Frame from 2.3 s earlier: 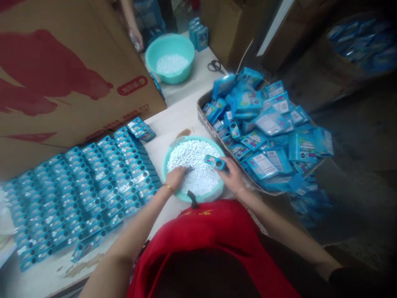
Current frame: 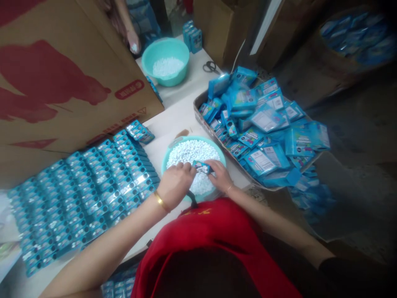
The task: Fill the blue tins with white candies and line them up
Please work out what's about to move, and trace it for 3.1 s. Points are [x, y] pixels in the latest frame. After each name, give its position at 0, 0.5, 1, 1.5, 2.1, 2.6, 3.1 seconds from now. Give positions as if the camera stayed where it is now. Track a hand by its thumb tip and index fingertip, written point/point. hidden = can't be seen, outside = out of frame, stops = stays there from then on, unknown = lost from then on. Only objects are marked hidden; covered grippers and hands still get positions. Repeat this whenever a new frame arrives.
blue candy tin: [203, 167] [213, 161] [211, 160] [203, 168] [173, 136] [144, 139] [145, 139]
metal scoop: [194, 167] [191, 170] [188, 171] [190, 167] [169, 134] [146, 135] [181, 174]
blue candy tin: [231, 129] [231, 129] [231, 129] [231, 129] [231, 129] [231, 128] [230, 203]
left hand: [190, 174]/[192, 178] [188, 174]/[190, 173] [182, 176]/[185, 172] [173, 175]/[182, 174] [166, 145]/[163, 142] [147, 142]/[140, 135] [175, 179]/[177, 179]
right hand: [211, 173]/[203, 163] [216, 168]/[217, 158] [215, 167]/[214, 157] [207, 173]/[202, 163] [230, 137]/[231, 126] [230, 135]/[231, 120] [237, 204]/[215, 186]

